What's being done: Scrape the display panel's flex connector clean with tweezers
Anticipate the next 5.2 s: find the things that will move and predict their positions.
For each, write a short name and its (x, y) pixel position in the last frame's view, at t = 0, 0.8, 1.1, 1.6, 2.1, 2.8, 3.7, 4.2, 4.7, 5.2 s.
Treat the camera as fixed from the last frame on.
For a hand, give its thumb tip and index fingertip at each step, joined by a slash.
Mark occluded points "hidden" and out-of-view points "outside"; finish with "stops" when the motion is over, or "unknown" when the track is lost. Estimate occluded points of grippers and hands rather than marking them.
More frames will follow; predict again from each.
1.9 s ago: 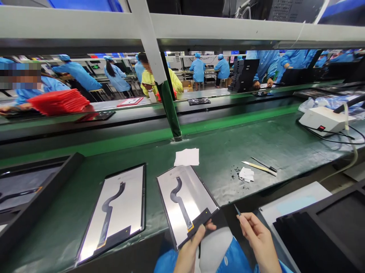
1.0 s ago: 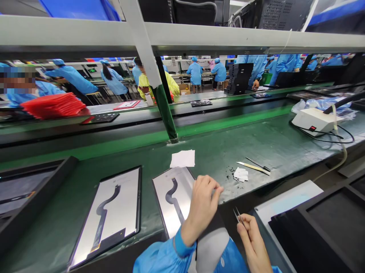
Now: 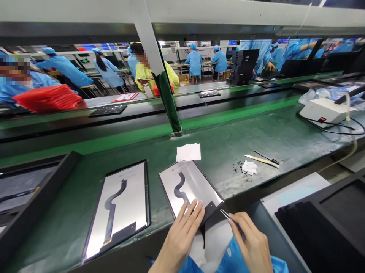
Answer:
metal tweezers: (226, 215) (225, 214) (225, 213) (224, 215) (223, 215) (229, 213) (241, 207) (248, 201) (258, 197) (252, 187)
right hand: (232, 223)/(226, 217) (229, 220)/(224, 216) (228, 219)/(224, 218) (224, 213)/(226, 224) (224, 215)/(224, 225) (231, 212)/(229, 223) (243, 206)/(240, 216) (250, 201)/(247, 211) (259, 197)/(255, 206) (253, 189)/(253, 198)

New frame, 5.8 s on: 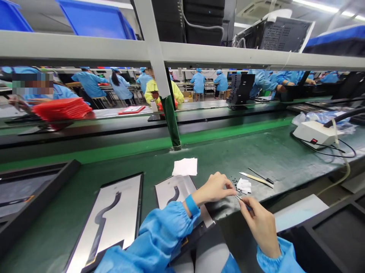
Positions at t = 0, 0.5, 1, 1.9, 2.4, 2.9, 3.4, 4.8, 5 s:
display panel with flex cable: (181, 203) (181, 203) (181, 203) (185, 214) (202, 226) (185, 216) (182, 214) (182, 218) (182, 218)
metal tweezers: (241, 199) (248, 204) (251, 231) (219, 230) (242, 209) (240, 213) (232, 228) (230, 226) (229, 224)
left hand: (236, 192)/(234, 193) (230, 184)/(222, 186) (132, 243)/(135, 261) (175, 250)/(179, 268) (177, 238)/(185, 246) (186, 235)/(196, 240) (207, 243)/(213, 236) (209, 227)/(217, 214) (210, 226)/(217, 214)
right hand: (240, 202)/(239, 205) (249, 211)/(249, 207) (240, 232)/(239, 231) (205, 228)/(214, 249) (231, 214)/(233, 219) (241, 217)/(240, 222) (236, 234)/(231, 234) (232, 225)/(235, 237) (230, 224)/(237, 236)

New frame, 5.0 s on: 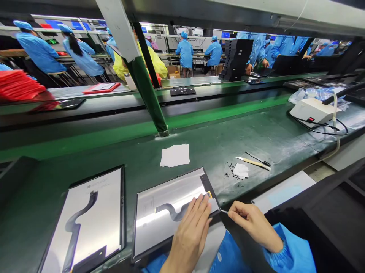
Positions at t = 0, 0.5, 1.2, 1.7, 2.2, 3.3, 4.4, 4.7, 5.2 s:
right hand: (227, 211)/(234, 222) (229, 211)/(232, 222) (230, 210)/(231, 218) (228, 208)/(235, 219) (225, 210)/(233, 220) (227, 213)/(230, 222) (224, 211)/(232, 221) (223, 213)/(231, 222) (226, 213)/(227, 224)

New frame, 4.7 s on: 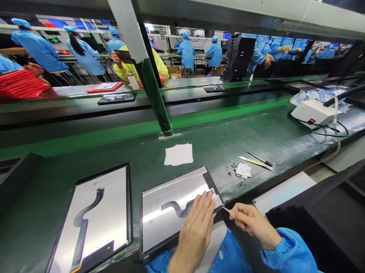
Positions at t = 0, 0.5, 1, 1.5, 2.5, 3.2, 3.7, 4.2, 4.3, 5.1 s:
metal tweezers: (227, 210) (227, 211) (227, 210) (230, 210) (241, 209) (248, 202) (257, 199) (263, 193) (265, 192) (277, 185)
left hand: (210, 212)/(216, 199) (209, 213)/(216, 199) (209, 212)/(211, 193) (209, 212)/(211, 192) (203, 214)/(211, 193) stops
right hand: (227, 210)/(233, 219) (229, 210)/(229, 221) (229, 211)/(228, 221) (232, 210)/(231, 221) (243, 207)/(240, 219) (253, 200)/(248, 213) (257, 196)/(254, 205) (264, 193)/(262, 202) (265, 191)/(264, 201) (276, 185)/(277, 195)

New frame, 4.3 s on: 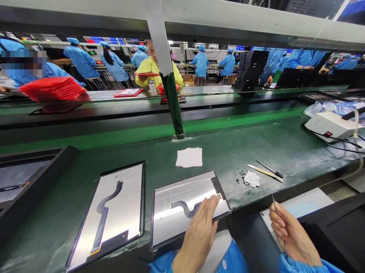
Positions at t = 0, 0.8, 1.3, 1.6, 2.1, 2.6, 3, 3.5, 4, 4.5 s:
metal tweezers: (274, 202) (288, 197) (255, 185) (251, 186) (260, 192) (238, 227) (232, 231) (231, 231) (233, 231) (234, 231)
left hand: (209, 218)/(219, 197) (208, 219)/(219, 198) (224, 209)/(228, 199) (238, 182)/(237, 182) (238, 175)/(236, 183) (215, 208)/(218, 197) (206, 221)/(214, 204) (204, 221)/(212, 205) stops
right hand: (275, 201)/(274, 213) (287, 197)/(288, 207) (256, 185)/(256, 191) (250, 187)/(249, 189) (261, 196)/(260, 201) (237, 223)/(231, 222) (236, 218)/(225, 217) (230, 218)/(223, 218) stops

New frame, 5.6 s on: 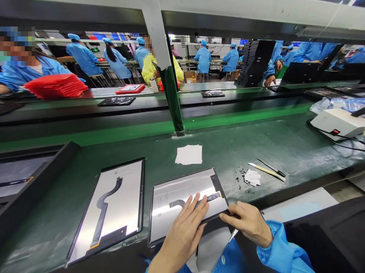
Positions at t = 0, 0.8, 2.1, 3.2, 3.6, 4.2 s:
metal tweezers: (234, 234) (235, 238) (238, 240) (230, 221) (228, 218) (227, 216)
right hand: (230, 214)/(220, 215) (230, 216)/(220, 215) (233, 218)/(222, 215) (234, 229)/(229, 224) (232, 223)/(226, 224) (232, 221)/(228, 230)

